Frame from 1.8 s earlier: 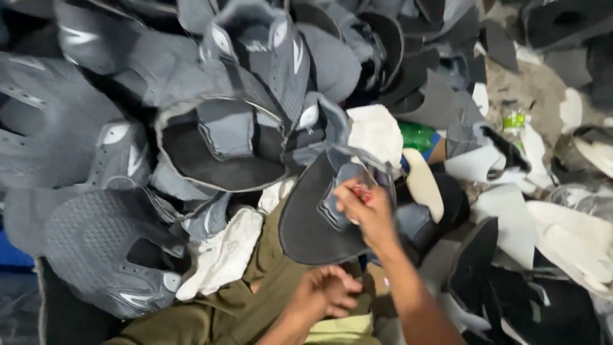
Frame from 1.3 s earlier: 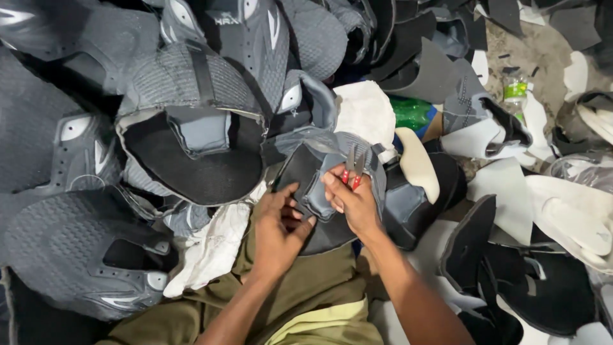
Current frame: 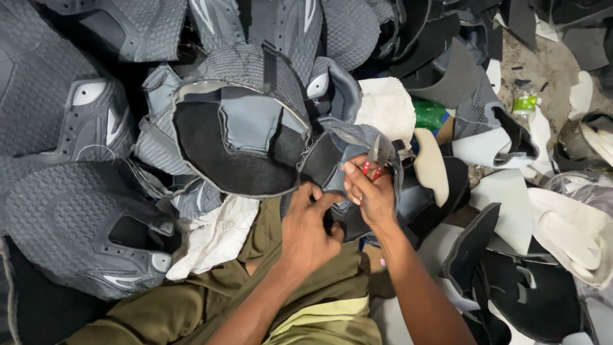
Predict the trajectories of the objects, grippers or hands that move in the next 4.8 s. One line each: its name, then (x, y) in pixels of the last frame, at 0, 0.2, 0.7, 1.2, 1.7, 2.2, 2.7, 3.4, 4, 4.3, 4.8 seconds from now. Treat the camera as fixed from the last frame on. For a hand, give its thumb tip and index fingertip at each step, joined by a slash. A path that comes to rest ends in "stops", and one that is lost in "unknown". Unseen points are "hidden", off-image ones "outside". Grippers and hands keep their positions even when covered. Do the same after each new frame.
gray knit shoe upper: (335, 172) (334, 173) (333, 173) (334, 173) (334, 174) (334, 173) (334, 173) (337, 174) (341, 174) (347, 179) (347, 181)
red thread snips: (374, 163) (372, 163) (372, 162) (372, 163) (373, 163) (372, 163) (372, 161) (372, 163) (364, 177) (359, 211) (373, 202)
left hand: (336, 227)/(338, 199) (343, 222)/(338, 202) (337, 209)/(335, 204) (336, 222)/(333, 205) (342, 218)/(334, 203) (332, 207)/(328, 203) (332, 205)/(328, 205) (332, 207)/(334, 207) (332, 199)/(325, 199) (330, 198)/(325, 200) (319, 188)/(315, 197)
right hand: (350, 167)/(347, 169) (348, 167)/(347, 169) (347, 167)/(346, 169) (347, 167)/(346, 170) (348, 166)/(347, 169) (348, 166)/(347, 167) (348, 166)/(347, 169) (349, 166)/(348, 168) (341, 184)/(342, 186) (342, 222)/(337, 204) (360, 208)/(368, 193)

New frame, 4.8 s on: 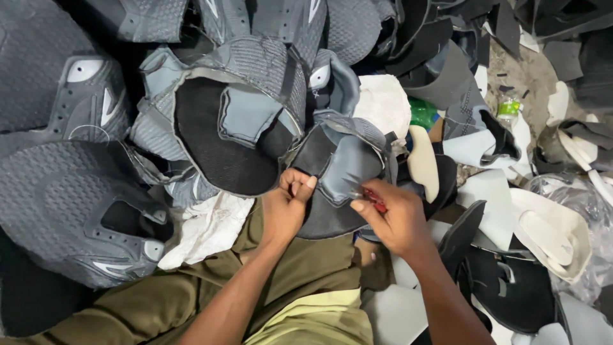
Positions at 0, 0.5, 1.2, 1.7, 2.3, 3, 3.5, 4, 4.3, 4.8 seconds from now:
red thread snips: (369, 196) (336, 196) (330, 194) (330, 193) (327, 193) (330, 197) (375, 206) (407, 175) (403, 173) (390, 161)
left hand: (313, 181)/(309, 190) (311, 181)/(308, 189) (311, 186)/(307, 194) (311, 186)/(307, 194) (310, 188)/(306, 196) (309, 189)/(305, 196) (297, 197)/(293, 205) (236, 217)/(236, 222) (334, 234)/(338, 227) (334, 211)/(338, 194)
right hand: (355, 202)/(363, 187) (327, 209)/(348, 199) (322, 200)/(342, 196) (321, 201)/(341, 198) (318, 200)/(339, 198) (322, 207)/(343, 200) (351, 231)/(360, 203) (380, 188)/(399, 162) (375, 176)/(399, 147) (361, 164)/(384, 141)

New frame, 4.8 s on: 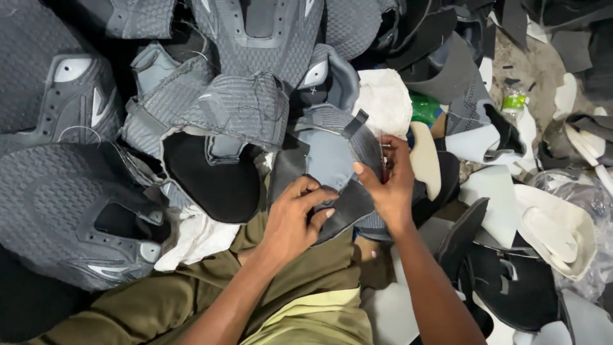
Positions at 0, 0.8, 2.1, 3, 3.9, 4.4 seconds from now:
red thread snips: (386, 161) (381, 169) (330, 201) stops
left hand: (330, 213)/(333, 196) (306, 196)/(305, 196) (303, 198)/(301, 201) stops
right hand: (357, 165)/(380, 141) (354, 170)/(379, 152) (325, 212)/(337, 188) (325, 216)/(343, 202) stops

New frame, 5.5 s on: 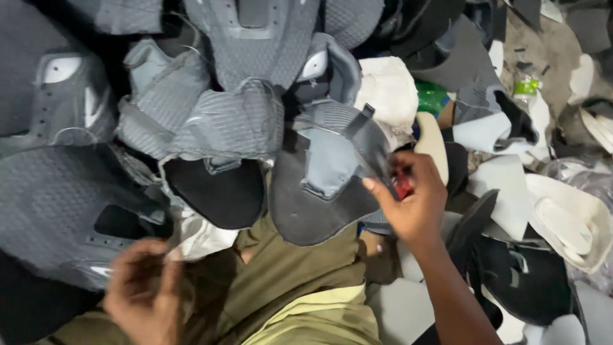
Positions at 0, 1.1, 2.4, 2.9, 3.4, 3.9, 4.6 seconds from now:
gray knit shoe upper: (326, 172) (338, 170) (335, 173) (341, 175) (351, 168) (370, 237) (321, 202)
red thread snips: (397, 180) (402, 164) (387, 207) (399, 212) (399, 216) (390, 200) (377, 175)
gray knit shoe upper: (220, 151) (220, 151) (220, 151) (220, 151) (220, 151) (110, 222) (201, 227)
left hand: (174, 253)/(157, 247) (308, 189)/(304, 154) (289, 202)/(289, 178) (270, 201)/(281, 197) (302, 251)/(314, 239) (242, 238)/(218, 117) (312, 222)/(276, 169)
right hand: (365, 183)/(390, 164) (373, 178)/(380, 154) (371, 185)/(374, 175) (388, 182)/(393, 165) (391, 178)/(389, 157) (398, 188)/(392, 163) (357, 188)/(358, 156)

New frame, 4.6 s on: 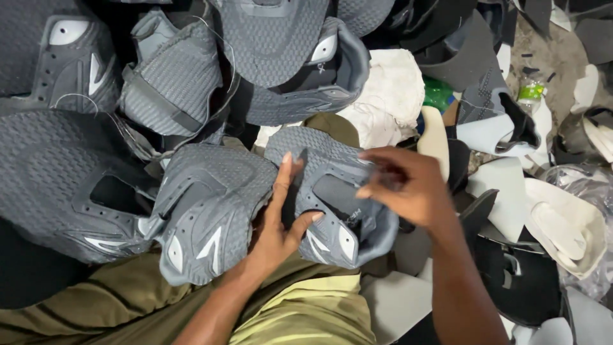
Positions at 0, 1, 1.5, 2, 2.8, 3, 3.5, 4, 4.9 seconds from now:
gray knit shoe upper: (330, 196) (340, 202) (347, 203) (344, 202) (341, 205) (336, 200) (339, 206) (339, 208) (334, 209)
red thread snips: (388, 175) (357, 176) (384, 150) (374, 158) (358, 171) (375, 161) (389, 151) (395, 152) (385, 168)
gray knit shoe upper: (209, 211) (216, 206) (226, 196) (226, 196) (208, 202) (195, 209) (194, 206) (165, 209) (163, 206)
left hand: (319, 217)/(288, 159) (295, 186)/(296, 169) (339, 173)/(325, 163) (323, 171)/(316, 176) (309, 170)/(297, 166) (268, 159)/(258, 155) (289, 171)/(269, 142) (225, 152)/(224, 146) (266, 165)/(279, 187)
right hand: (367, 186)/(371, 154) (337, 189)/(349, 175) (398, 140)/(377, 139) (388, 152)/(382, 145) (343, 184)/(357, 173) (360, 179)/(370, 146) (373, 171)/(374, 156) (377, 170)/(377, 158) (365, 189)/(369, 173)

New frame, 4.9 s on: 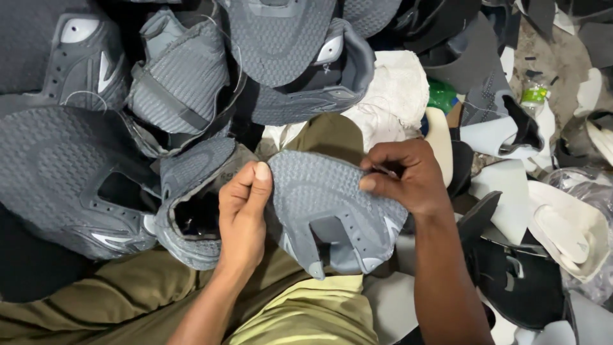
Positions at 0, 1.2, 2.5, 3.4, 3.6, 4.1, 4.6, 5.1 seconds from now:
gray knit shoe upper: (333, 211) (297, 142) (289, 138) (279, 152) (289, 158) (276, 156) (271, 149) (266, 161)
red thread snips: (383, 170) (388, 133) (376, 155) (376, 152) (395, 158) (371, 165) (362, 172) (360, 166)
left hand: (265, 169)/(278, 190) (246, 175)/(245, 144) (248, 194)/(232, 146) (235, 205)/(228, 150) (203, 179)/(228, 151) (285, 193)/(230, 135) (271, 185)/(225, 135) (253, 184)/(214, 144)
right hand: (363, 191)/(367, 175) (376, 140)/(366, 142) (365, 176)/(358, 164) (376, 161)/(353, 155) (396, 164)/(379, 162) (375, 152)/(350, 151) (361, 156)/(344, 159) (346, 174)/(353, 182)

